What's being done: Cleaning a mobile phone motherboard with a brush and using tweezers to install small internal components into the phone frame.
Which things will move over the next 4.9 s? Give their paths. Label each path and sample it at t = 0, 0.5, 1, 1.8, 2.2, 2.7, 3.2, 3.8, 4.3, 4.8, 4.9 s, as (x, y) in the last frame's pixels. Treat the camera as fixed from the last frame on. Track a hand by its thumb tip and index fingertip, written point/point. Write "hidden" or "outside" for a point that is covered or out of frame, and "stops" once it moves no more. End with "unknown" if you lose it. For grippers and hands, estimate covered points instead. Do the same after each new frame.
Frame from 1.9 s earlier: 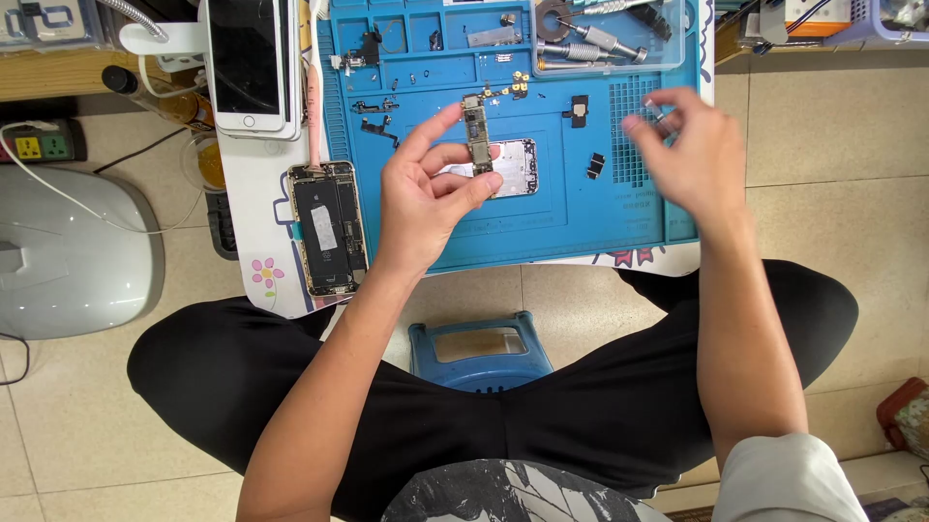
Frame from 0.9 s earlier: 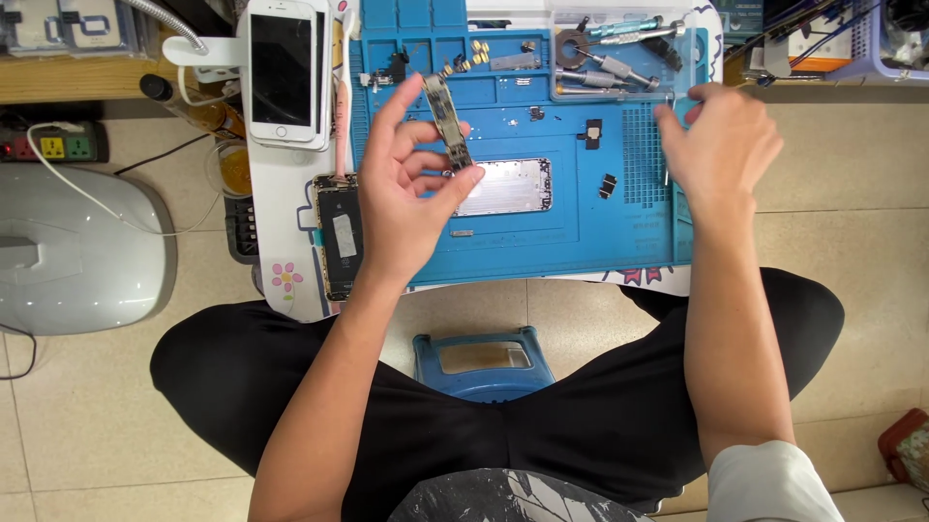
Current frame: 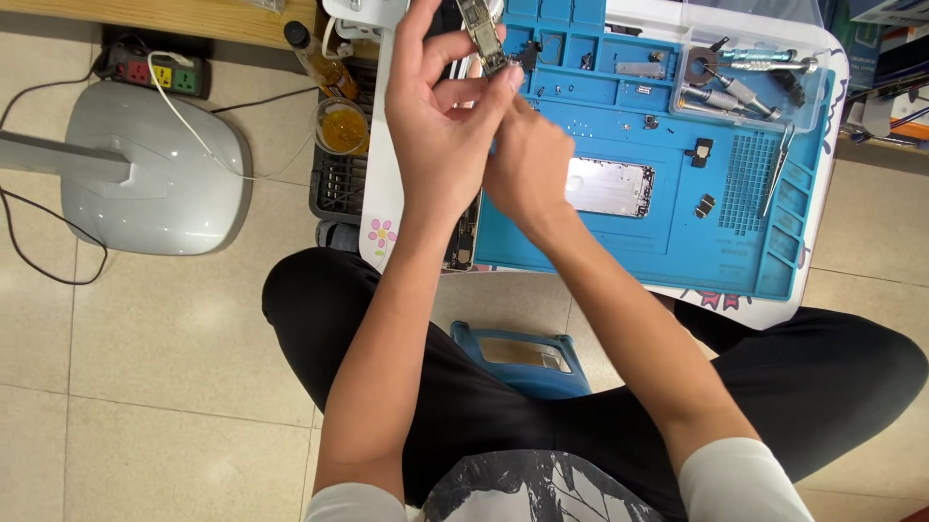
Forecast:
phone motherboard: (479, 25) (505, 37) (579, 91) (615, 146) (616, 154) (621, 157) (622, 163) (623, 162) (625, 172) (632, 185) (633, 185)
white toothbrush: hidden hidden (680, 172) (702, 194) (701, 201) (714, 170) (697, 199) (688, 214) (699, 182) (710, 183) (707, 184)
left hand: (514, 82)/outside (540, 112)/outside (599, 163)/(555, 22) (617, 206)/(616, 90) (614, 220)/(622, 99) (620, 219)/(630, 99) (616, 226)/(637, 107) (617, 230)/(639, 107) (621, 231)/(643, 118) (624, 244)/(650, 131) (624, 247)/(652, 132)
right hand: (487, 131)/(490, 111) (481, 121)/(486, 103) (696, 233)/(669, 206) (708, 198)/(689, 185) (705, 213)/(696, 188) (718, 176)/(716, 152) (685, 203)/(678, 190) (672, 223)/(667, 210) (686, 184)/(690, 169) stops

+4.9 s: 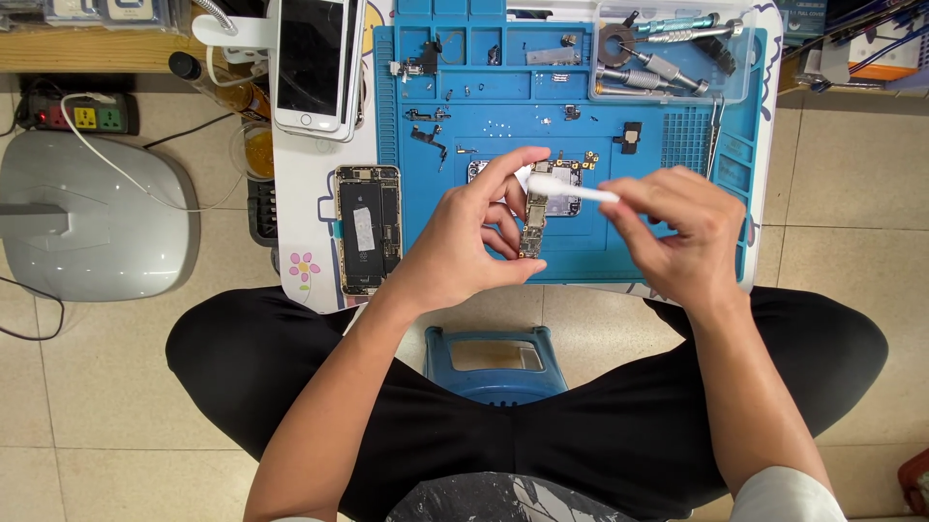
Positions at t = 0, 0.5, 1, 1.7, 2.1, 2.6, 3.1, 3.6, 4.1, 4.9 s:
phone motherboard: (536, 210) (539, 209) (537, 205) (535, 210) (525, 195) (527, 196) (526, 192) (522, 187) (524, 188) (532, 197)
white toothbrush: (617, 199) (626, 183) (639, 174) (616, 203) (600, 242) (616, 205) (598, 236) (612, 206) (596, 235) (627, 207)
left hand: (537, 276)/(546, 152) (539, 274)/(548, 152) (537, 271)/(545, 150) (537, 275)/(547, 153) (530, 265)/(535, 141) (533, 263)/(534, 134) (530, 260)/(534, 133) (528, 252)/(525, 126) (531, 246)/(527, 130) (537, 257)/(535, 137)
right hand: (602, 201)/(601, 184) (614, 183)/(617, 167) (631, 173)/(630, 158) (601, 208)/(597, 187) (586, 252)/(576, 237) (600, 210)/(600, 192) (584, 249)/(578, 234) (595, 212)/(595, 193) (582, 238)/(573, 234) (609, 209)/(600, 205)

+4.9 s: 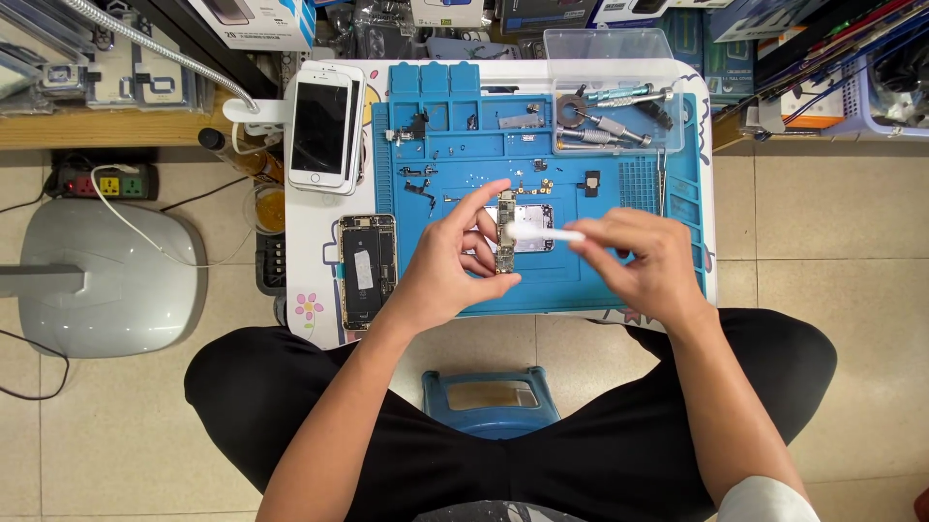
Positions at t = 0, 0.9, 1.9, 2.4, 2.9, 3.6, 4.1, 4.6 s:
phone motherboard: (505, 232) (509, 232) (507, 226) (508, 224) (513, 229) (544, 254) (536, 266) (505, 240)
white toothbrush: (585, 236) (581, 223) (582, 252) (575, 239) (584, 238) (580, 238) (567, 247) (570, 249)
left hand: (513, 283)/(504, 183) (518, 283)/(508, 184) (532, 292)/(512, 172) (530, 288)/(516, 170) (537, 288)/(513, 177) (566, 313)/(554, 206) (569, 333)/(554, 209) (531, 283)/(514, 191)
right hand: (571, 239)/(562, 236) (571, 221)/(565, 216) (565, 251)/(558, 251) (559, 237)/(550, 232) (571, 237)/(563, 238) (550, 254)/(551, 269) (545, 261)/(543, 272) (556, 248)/(553, 242)

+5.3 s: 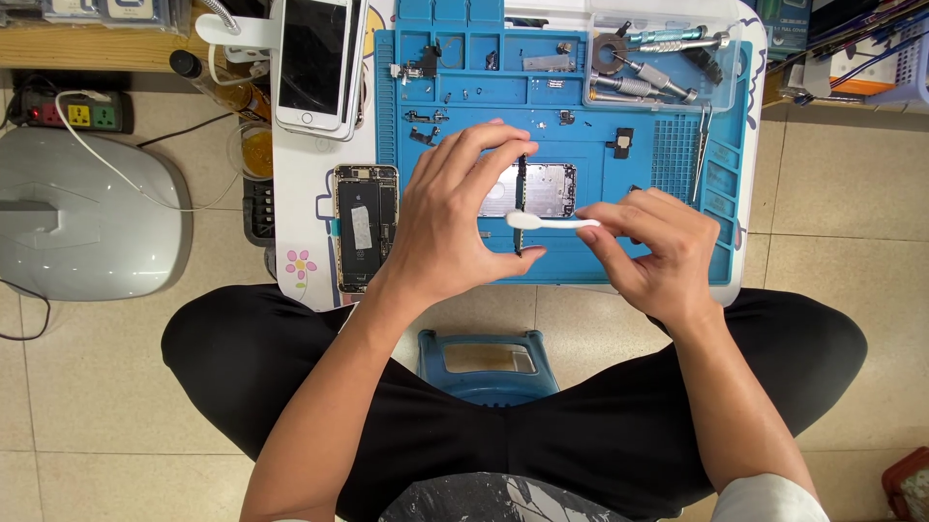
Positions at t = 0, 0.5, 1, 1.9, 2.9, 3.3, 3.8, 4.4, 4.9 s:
phone motherboard: (520, 202) (521, 202) (533, 231) (532, 236) (540, 246) (540, 271) (569, 260) (580, 222) (542, 264)
white toothbrush: (598, 223) (596, 247) (603, 219) (622, 207) (618, 233) (651, 225) (690, 231) (710, 242) (661, 235)
left hand: (537, 250)/(535, 149) (565, 275)/(547, 149) (555, 330)/(570, 171) (554, 333)/(570, 175) (555, 352)/(582, 191) (527, 379)/(593, 211) (558, 358)/(598, 183) (571, 253)/(572, 211) (548, 246)/(554, 221)
right hand: (581, 226)/(581, 213) (578, 255)/(572, 246) (588, 218)/(574, 214) (598, 208)/(593, 204) (591, 240)/(588, 230) (649, 230)/(612, 213) (630, 238)/(630, 237) (638, 235)/(648, 258) (601, 236)/(616, 262)

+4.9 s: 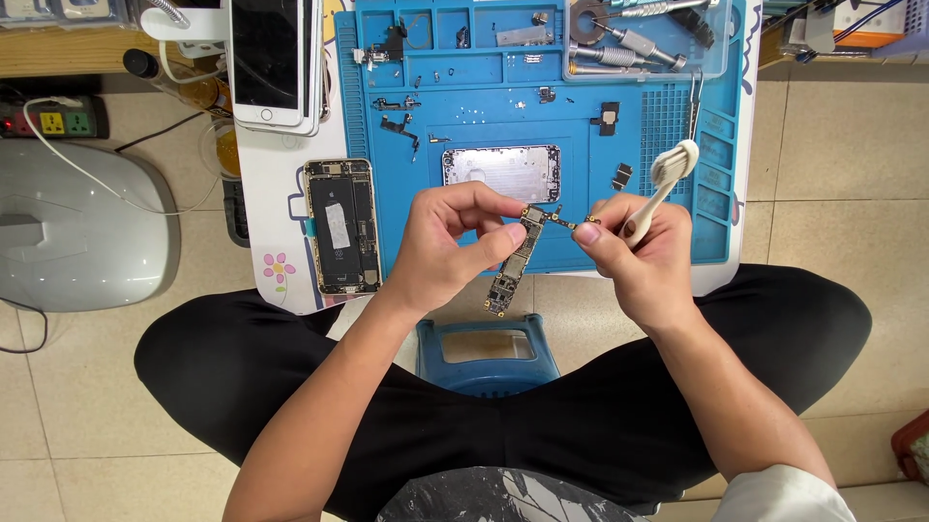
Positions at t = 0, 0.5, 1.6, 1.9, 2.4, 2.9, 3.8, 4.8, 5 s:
phone motherboard: (515, 260) (518, 248) (545, 208) (508, 177) (503, 180) (515, 188) (519, 164) stops
white toothbrush: (639, 222) (637, 216) (625, 189) (592, 184) (584, 179) (598, 208) (600, 191) (594, 181) (577, 210)
left hand: (519, 240)/(526, 213) (522, 226)/(527, 221) (548, 235)/(549, 205) (513, 206)/(506, 164) (505, 208)/(501, 168) (505, 206)/(525, 162) (526, 225)/(514, 132) (519, 215)/(502, 139) (515, 215)/(503, 140)
right hand: (576, 226)/(593, 252) (577, 214)/(580, 230) (569, 190)/(565, 195) (602, 174)/(568, 191) (581, 169)/(572, 186) (578, 204)/(565, 202) (587, 184)/(583, 190) (584, 176)/(579, 187) (559, 204)/(560, 218)

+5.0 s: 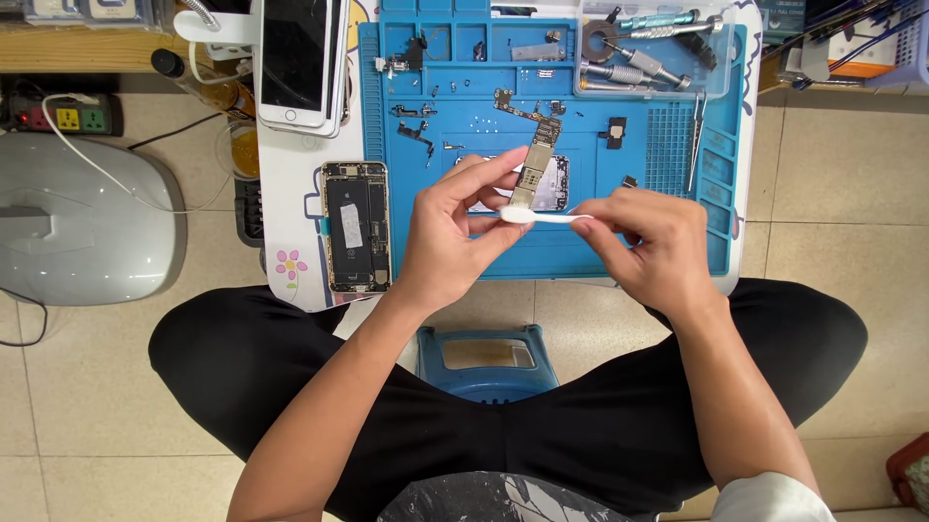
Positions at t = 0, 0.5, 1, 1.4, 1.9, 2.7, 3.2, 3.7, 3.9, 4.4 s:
phone motherboard: (534, 170) (538, 175) (536, 187) (539, 179) (495, 133) (250, 52) (361, 69) (590, 163) (619, 173) (607, 188)
white toothbrush: (589, 219) (620, 175) (613, 184) (635, 153) (570, 169) (439, 119) (362, 91) stops
left hand: (530, 221)/(521, 149) (535, 225)/(526, 149) (535, 226)/(534, 163) (529, 228)/(536, 164) (479, 182)/(471, 148) (238, 135)/(251, 97) (342, 138)/(352, 112) (547, 214)/(547, 197) (534, 203)/(537, 189) (535, 191)/(538, 178)
right hand: (573, 212)/(574, 225) (615, 168)/(602, 175) (607, 178)/(599, 191) (633, 153)/(628, 152) (560, 194)/(548, 169) (346, 81)/(369, 75) (426, 61)/(411, 60) (603, 140)/(612, 83) (625, 150)/(626, 131) (609, 167)/(612, 154)

